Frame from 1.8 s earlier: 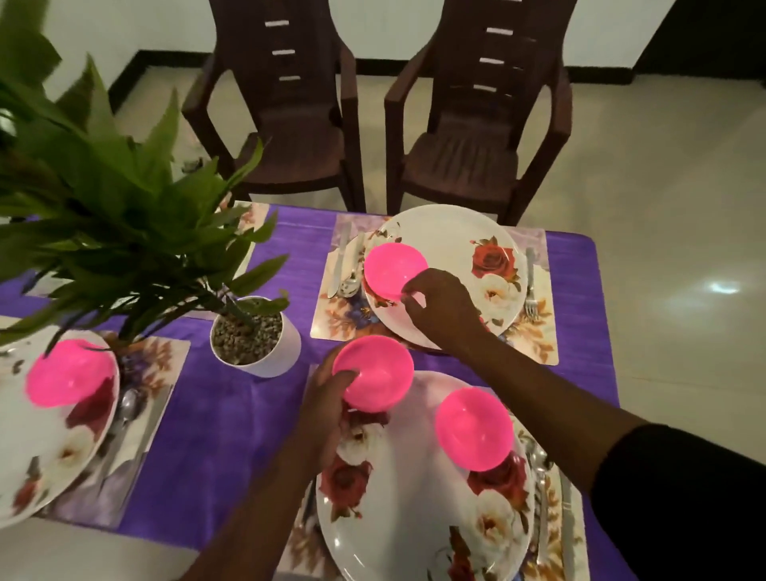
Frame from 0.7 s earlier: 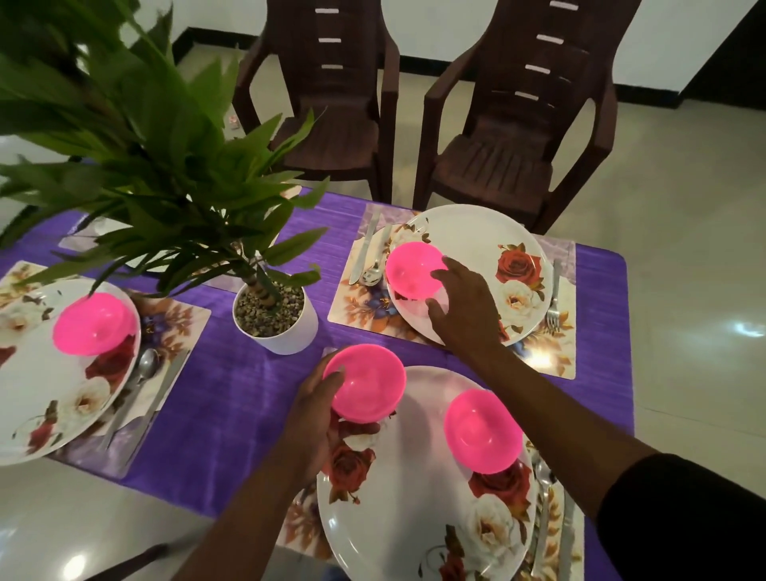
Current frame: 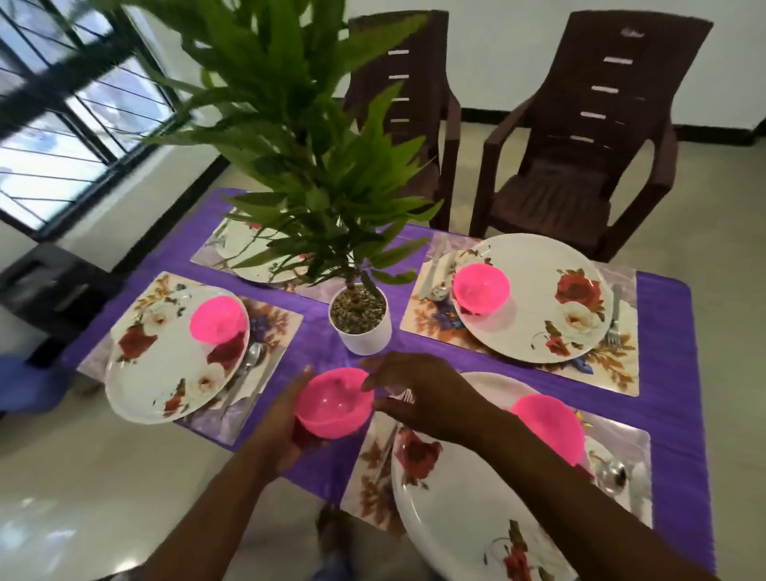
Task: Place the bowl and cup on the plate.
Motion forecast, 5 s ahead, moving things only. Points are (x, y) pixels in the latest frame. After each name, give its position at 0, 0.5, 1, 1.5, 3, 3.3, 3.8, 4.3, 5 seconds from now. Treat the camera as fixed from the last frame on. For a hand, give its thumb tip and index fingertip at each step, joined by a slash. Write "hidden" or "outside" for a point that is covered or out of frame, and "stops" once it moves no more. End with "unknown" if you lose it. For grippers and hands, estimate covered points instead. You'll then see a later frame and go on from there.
small pink bowl: (335, 403) (267, 363) (242, 279) (238, 238) (231, 238) stops
left hand: (316, 369)/(343, 386) (232, 331)/(253, 346) (173, 336)/(168, 311) (186, 342)/(177, 308) (91, 378)/(99, 368) (38, 556)/(49, 540) outside outside outside
right hand: (375, 403)/(362, 383) (270, 373)/(268, 361) (233, 290)/(231, 282) (227, 245)/(231, 241) (126, 304)/(113, 305) (40, 458)/(22, 463) outside outside outside

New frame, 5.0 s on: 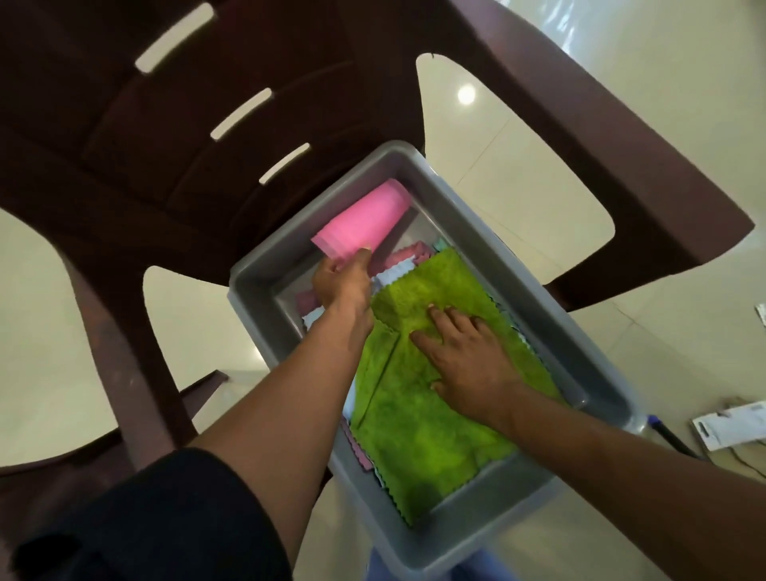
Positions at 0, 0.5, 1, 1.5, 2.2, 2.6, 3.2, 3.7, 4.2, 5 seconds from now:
translucent pink cup: (361, 222) (365, 304) (489, 387) outside hidden hidden hidden outside hidden hidden
left hand: (368, 248)/(356, 255) (358, 316)/(343, 314) (637, 462)/(583, 283) unknown
right hand: (433, 382)/(413, 327) (436, 328)/(439, 282) (722, 524)/(724, 332) unknown

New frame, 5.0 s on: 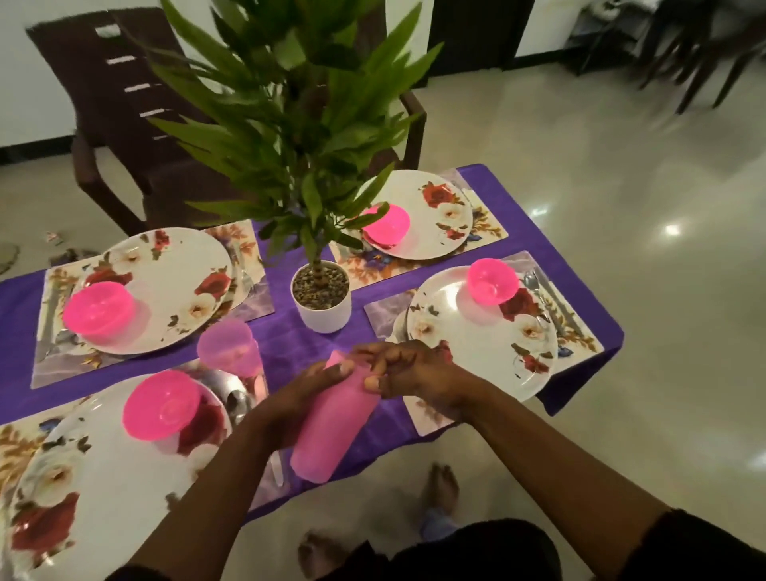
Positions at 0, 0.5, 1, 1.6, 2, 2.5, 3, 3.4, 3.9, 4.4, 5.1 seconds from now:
translucent pink cup: hidden hidden (497, 287) (543, 232) (538, 247) stops
translucent pink cup: hidden hidden hidden hidden hidden hidden hidden hidden hidden (404, 237) (372, 250)
translucent pink cup: (335, 418) (453, 375) (478, 356) (470, 322) (493, 327) (506, 323) (522, 306) (505, 315) (481, 329) (437, 367) (430, 389)
left hand: (356, 373)/(371, 370) (477, 331)/(464, 327) (501, 306)/(481, 306) (496, 271)/(469, 284) (509, 275)/(482, 289) (509, 267)/(485, 281) (509, 248)/(489, 271) (488, 263)/(488, 276) (470, 269)/(470, 284) (433, 306)/(417, 319) (448, 334)/(409, 332)
right hand: (364, 391)/(366, 388) (467, 329)/(468, 326) (527, 261)/(512, 262) (539, 237)/(563, 204) (537, 257)/(551, 221) (545, 226)/(567, 190) (512, 263)/(497, 253) (496, 277)/(476, 287) (474, 274)/(458, 286) (412, 238)/(410, 206) (375, 261)/(375, 220)

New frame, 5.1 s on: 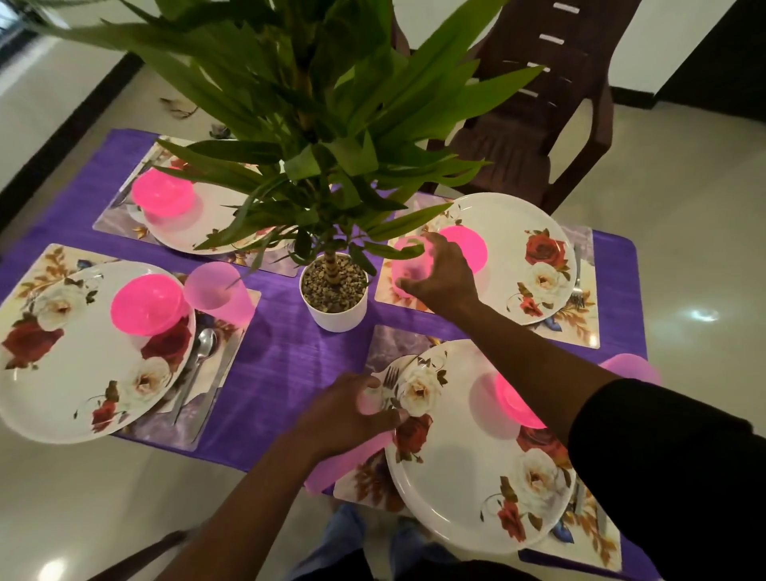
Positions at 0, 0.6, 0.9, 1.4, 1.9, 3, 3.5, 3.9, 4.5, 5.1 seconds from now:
translucent pink cup: (347, 453) (344, 443) (340, 434) (295, 461) (205, 463) (62, 184) (79, 194) (79, 191) (67, 178) (67, 178)
left hand: (405, 412)/(380, 375) (399, 389)/(386, 369) (370, 364)/(385, 377) (308, 357)/(348, 375) (178, 379)/(216, 368) (71, 250)/(62, 242) (76, 255)/(63, 236) (75, 255)/(63, 235) (64, 237)/(66, 223) outside
right hand: (397, 280)/(429, 235) (398, 288)/(437, 237) (429, 321)/(437, 325) (302, 435)/(294, 399) (183, 439)/(191, 415) (46, 202)/(80, 147) (64, 208)/(94, 162) (65, 208)/(93, 163) (15, 187)/(49, 127) outside

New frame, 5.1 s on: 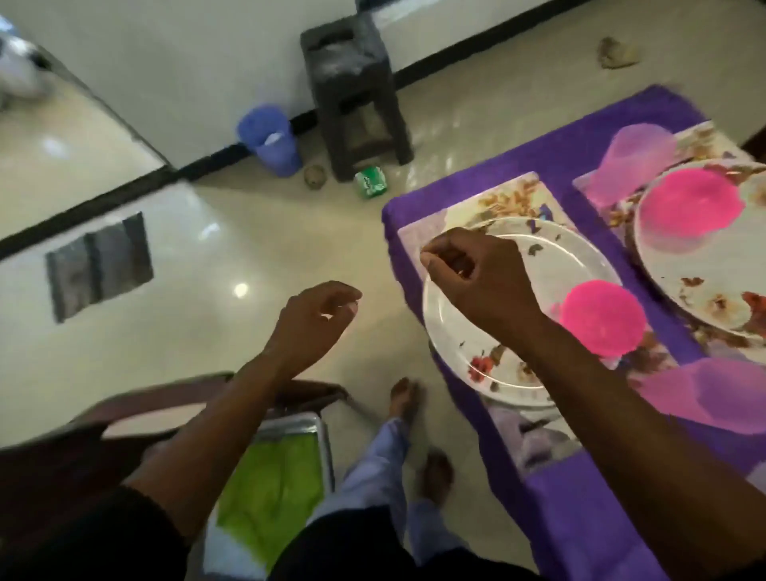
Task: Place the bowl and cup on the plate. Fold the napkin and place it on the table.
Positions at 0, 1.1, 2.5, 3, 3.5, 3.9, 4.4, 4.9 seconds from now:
green cloth napkin: (273, 494) (273, 494) (265, 543) (271, 537) (250, 553) (207, 560) (219, 473) (330, 387)
left hand: (354, 307)/(361, 296) outside (255, 572)/outside outside outside outside outside (169, 451)/(166, 439)
right hand: (427, 252)/(426, 253) (240, 539)/(235, 532) (259, 508)/(242, 507) (255, 507)/(257, 504) (246, 508)/(232, 505) (201, 515)/(202, 508) (248, 454)/(228, 432) (402, 377)/(408, 355)

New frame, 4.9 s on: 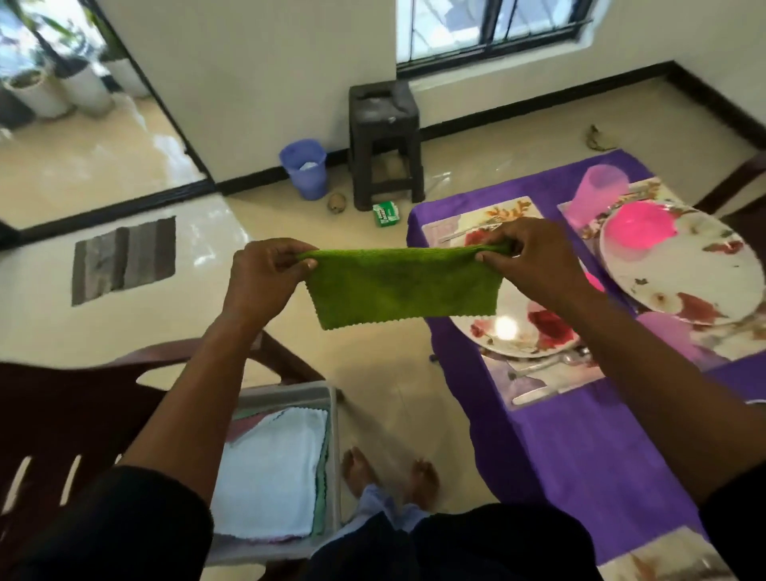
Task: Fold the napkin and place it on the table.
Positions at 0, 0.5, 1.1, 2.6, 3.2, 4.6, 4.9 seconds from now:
green cloth napkin: (403, 284) (558, 217) (705, 189) (700, 223) (755, 271) outside outside
left hand: (314, 262)/(317, 252) (465, 148)/(461, 142) (617, 108)/(612, 106) (755, 110)/(760, 138) (716, 280)/(753, 273) (732, 311)/outside (744, 316)/outside
right hand: (478, 252)/(484, 241) (680, 213)/(681, 211) outside (685, 330)/(741, 232) (735, 285)/outside (754, 302)/outside outside

